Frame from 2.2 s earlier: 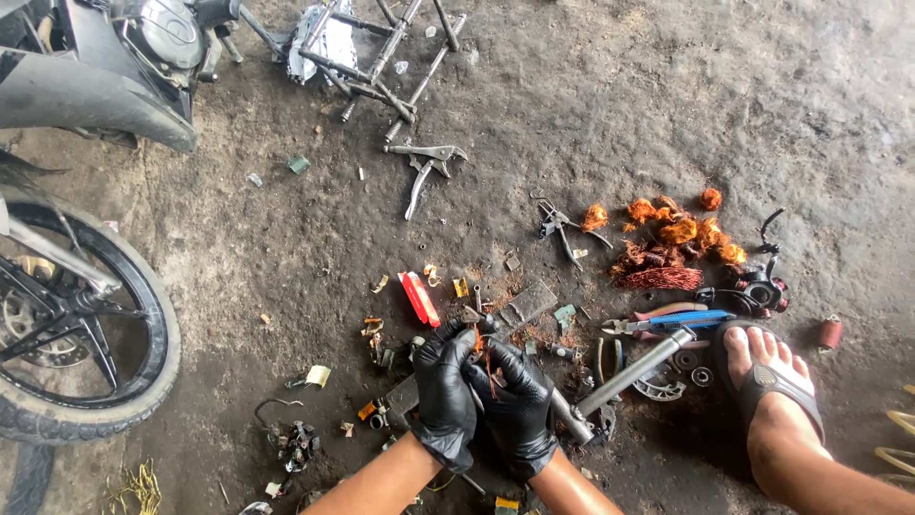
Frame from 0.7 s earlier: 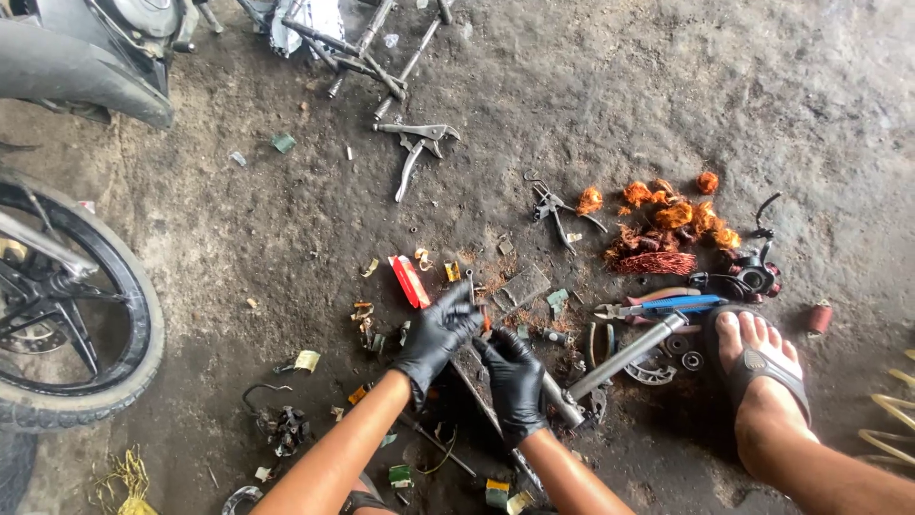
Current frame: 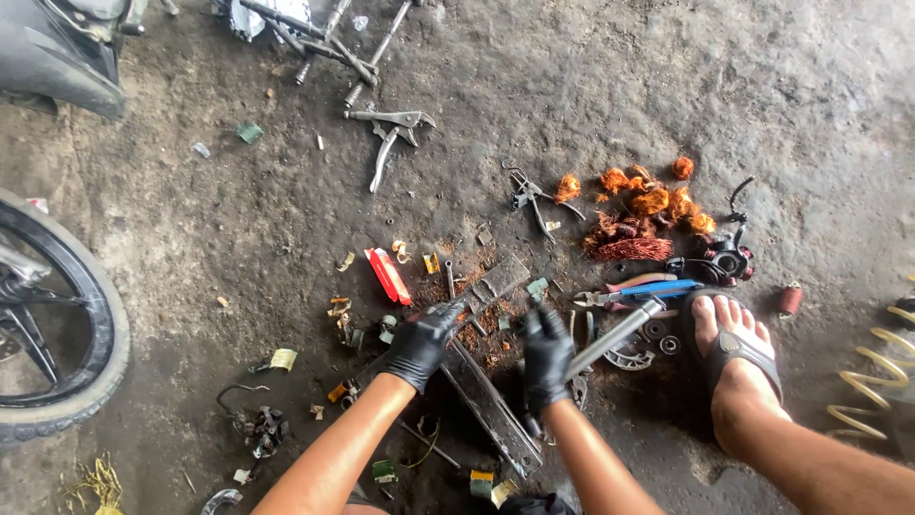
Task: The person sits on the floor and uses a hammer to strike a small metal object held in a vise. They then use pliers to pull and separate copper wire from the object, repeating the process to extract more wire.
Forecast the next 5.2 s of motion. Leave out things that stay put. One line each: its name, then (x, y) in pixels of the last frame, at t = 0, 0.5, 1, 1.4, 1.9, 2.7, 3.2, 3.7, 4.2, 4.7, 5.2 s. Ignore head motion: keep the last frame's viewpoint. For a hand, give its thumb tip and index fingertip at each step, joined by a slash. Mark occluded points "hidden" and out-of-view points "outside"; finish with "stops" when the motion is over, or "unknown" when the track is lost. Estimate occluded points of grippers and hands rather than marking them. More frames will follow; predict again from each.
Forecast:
steel hammer with tubular handle: (603, 343) (603, 343) (611, 357) (624, 365) (580, 354) (575, 334) (539, 328) (508, 328) stops
left hand: (453, 324)/(462, 299) (473, 325)/(480, 310) (541, 391)/(541, 389) (542, 368)/(558, 375) (495, 319)/(493, 306) (493, 327)/(491, 316) (489, 336)/(499, 323) (492, 337)/(499, 322) (488, 337)/(506, 326) (492, 337)/(502, 324) (488, 331)/(488, 320)
right hand: (526, 316)/(529, 300) (576, 300)/(572, 290) (568, 382)/(554, 349) (603, 361)/(579, 340) (626, 361)/(613, 348) (609, 362)/(606, 348) (573, 357)/(577, 341) (551, 354)/(556, 340) (544, 347)/(550, 334) (549, 348)/(556, 337) (546, 349)/(558, 338)

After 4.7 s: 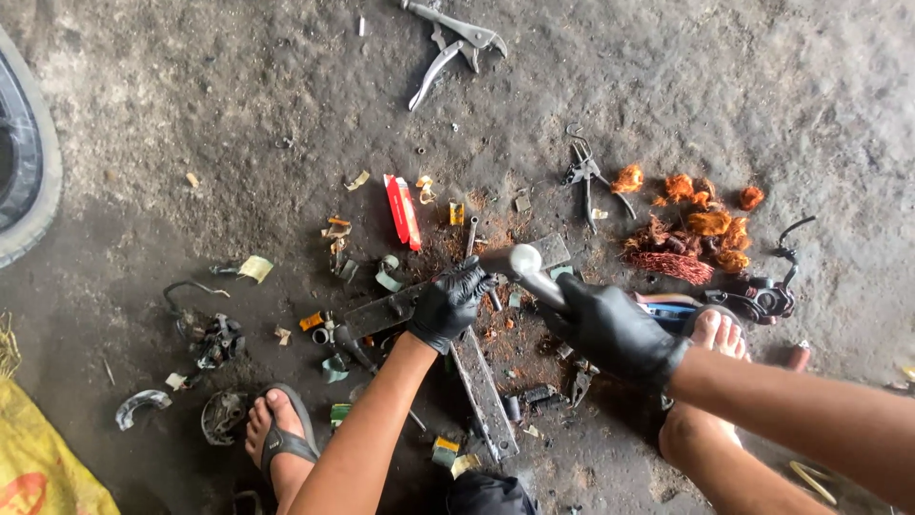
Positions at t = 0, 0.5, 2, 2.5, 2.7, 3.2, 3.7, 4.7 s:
steel hammer with tubular handle: (552, 293) (554, 296) (536, 291) (539, 296) (534, 302) (524, 294) (528, 283) (526, 297)
left hand: (477, 283)/(493, 272) (479, 277)/(482, 265) (480, 284)/(483, 274) (471, 280)/(472, 264) (469, 282)/(472, 267) stops
right hand: (549, 316)/(558, 305) (553, 319)/(565, 308) (528, 311)/(539, 300) (533, 319)/(544, 306) (534, 328)/(539, 312) (519, 318)/(531, 311) (527, 312)/(537, 300) (521, 322)/(529, 312)

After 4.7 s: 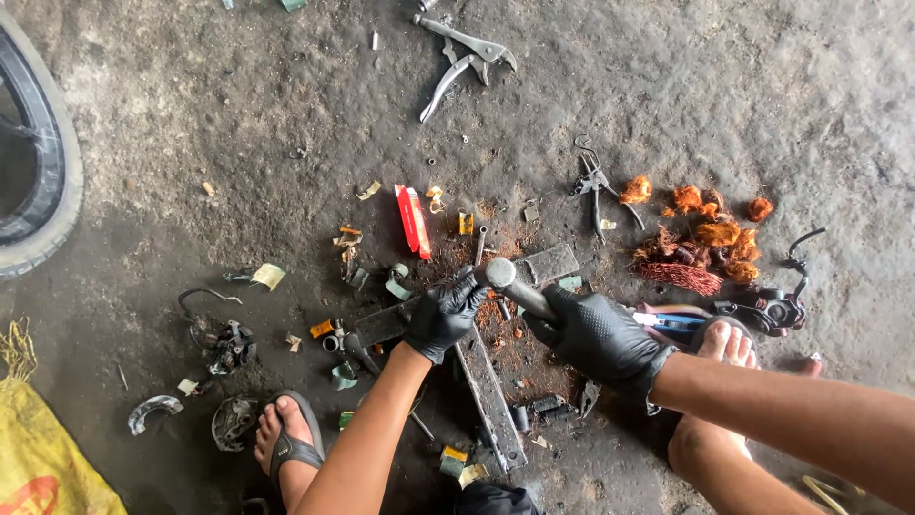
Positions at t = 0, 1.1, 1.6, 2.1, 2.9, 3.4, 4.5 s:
steel hammer with tubular handle: (533, 300) (536, 304) (542, 290) (543, 299) (576, 388) (561, 365) (561, 365)
right hand: (528, 325)/(536, 315) (529, 327)/(541, 318) (536, 316)/(538, 299) (540, 330)/(547, 312) (572, 391)/(572, 389) (522, 352)/(522, 338) (508, 298)/(499, 285)

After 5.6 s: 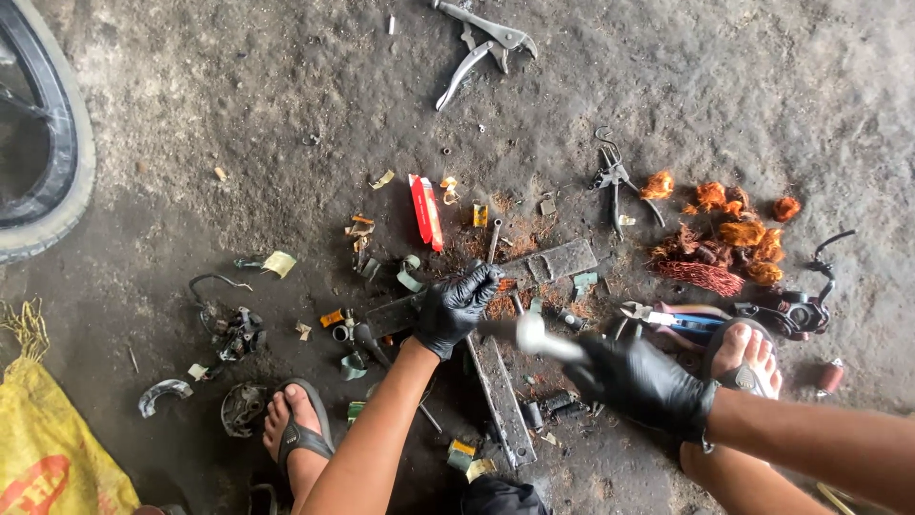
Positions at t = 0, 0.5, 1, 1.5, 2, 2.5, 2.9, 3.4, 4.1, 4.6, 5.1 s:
small metal part wound with copper wire: (502, 286) (503, 286) hidden hidden hidden hidden (602, 379) (579, 338) (595, 372) (603, 364) (589, 332)
steel hammer with tubular handle: (568, 351) (543, 289) (551, 291) (593, 323) (585, 348) (612, 360) stops
left hand: (493, 288)/(491, 273) (492, 282)/(495, 273) (491, 285)/(495, 271) (482, 278)/(478, 264) outside outside (611, 396)/(629, 360) (570, 367)/(591, 292) (577, 382)/(598, 359) (596, 370)/(603, 354) (579, 340)/(575, 331)
right hand: (574, 375)/(567, 359) (549, 314)/(559, 319) (557, 315)/(566, 308) (598, 323)/(610, 332) (586, 335)/(585, 316) (644, 328)/(652, 337) (650, 352)/(656, 325) (601, 341)/(591, 335) (598, 354)/(589, 346) (595, 337)/(590, 339) (595, 367)/(583, 362)

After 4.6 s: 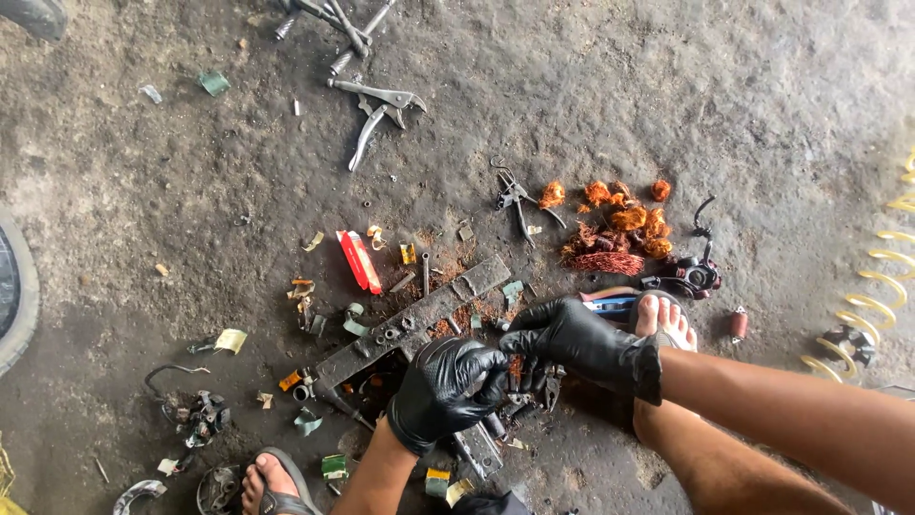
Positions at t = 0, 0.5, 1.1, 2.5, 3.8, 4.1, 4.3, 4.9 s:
small metal part wound with copper wire: (515, 368) (494, 342) (492, 328) (504, 329) (490, 321) (495, 321) (499, 324) (500, 300)
left hand: (502, 373)/(500, 356) (485, 351)/(478, 343) (486, 342)/(478, 339) (494, 333)/(488, 328) (489, 337)/(483, 313) (490, 332)/(487, 309) (491, 334)/(488, 315) (496, 318)/(508, 310)
right hand: (508, 347)/(509, 351) (504, 371)/(500, 371) (508, 341)/(507, 347) (510, 344)/(521, 349) (511, 359)/(508, 328) (511, 346)/(514, 339) (512, 340)/(520, 337) (520, 322)/(530, 315)

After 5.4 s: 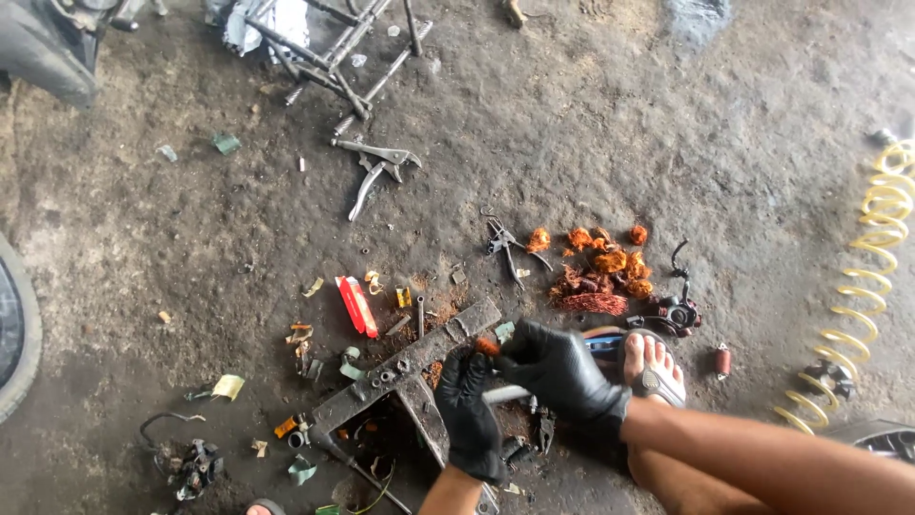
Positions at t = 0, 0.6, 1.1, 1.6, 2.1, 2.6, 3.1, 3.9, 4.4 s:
small metal part wound with copper wire: (486, 345) (486, 336) (432, 336) (329, 323) (406, 297) (421, 320) (420, 326) (423, 347) (431, 356)
pink-handled cutting pliers: (590, 335) (590, 335) (590, 335) (590, 335) (590, 335) (574, 364) outside outside (327, 502)
blue utility knife: (602, 343) (602, 343) (602, 343) (577, 333) (564, 328) (590, 352) (591, 341) (595, 315) (595, 315)
left hand: (481, 358)/(486, 345) (464, 359)/(457, 328) (411, 332)/(431, 324) (314, 319)/(321, 301) (395, 318)/(396, 285) (418, 343)/(411, 296) (415, 349)/(404, 286) (413, 369)/(410, 308) (431, 367)/(433, 321)
right hand: (501, 361)/(508, 351) (503, 343)/(497, 350) (514, 353)/(507, 359) (577, 364)/(586, 364) (557, 334)/(572, 309) (587, 347)/(589, 340) (586, 355)/(584, 344) (511, 423)/(505, 431) (521, 391)/(513, 407)

